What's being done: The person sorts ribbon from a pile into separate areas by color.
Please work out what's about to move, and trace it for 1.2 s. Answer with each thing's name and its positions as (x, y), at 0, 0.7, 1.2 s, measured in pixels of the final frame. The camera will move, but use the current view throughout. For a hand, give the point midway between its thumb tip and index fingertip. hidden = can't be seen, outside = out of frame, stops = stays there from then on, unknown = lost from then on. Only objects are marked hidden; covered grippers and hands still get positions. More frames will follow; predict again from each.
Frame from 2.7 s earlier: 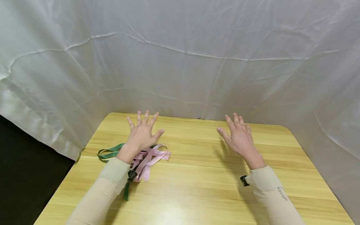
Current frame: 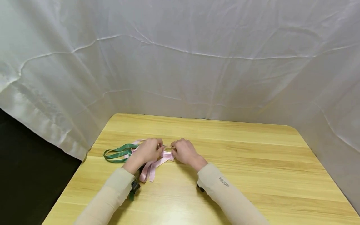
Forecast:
pink satin ribbon: (166, 147) (168, 141) (170, 136)
left hand: (164, 149) (164, 144) (159, 141)
right hand: (173, 149) (179, 140) (187, 133)

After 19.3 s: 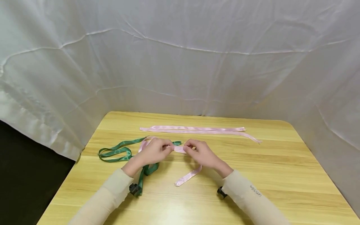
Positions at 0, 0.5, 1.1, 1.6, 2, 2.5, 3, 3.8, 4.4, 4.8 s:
pink satin ribbon: (179, 149) (181, 141) (184, 137) (185, 133) (186, 133) (188, 133) (190, 134) (194, 132) stops
left hand: (175, 149) (168, 141) (159, 138) (158, 135) (159, 134) (154, 133) (149, 131) (146, 133) (142, 128) (145, 129)
right hand: (184, 149) (197, 144) (211, 141) (211, 135) (215, 134) (224, 139) (232, 141) (244, 135) stops

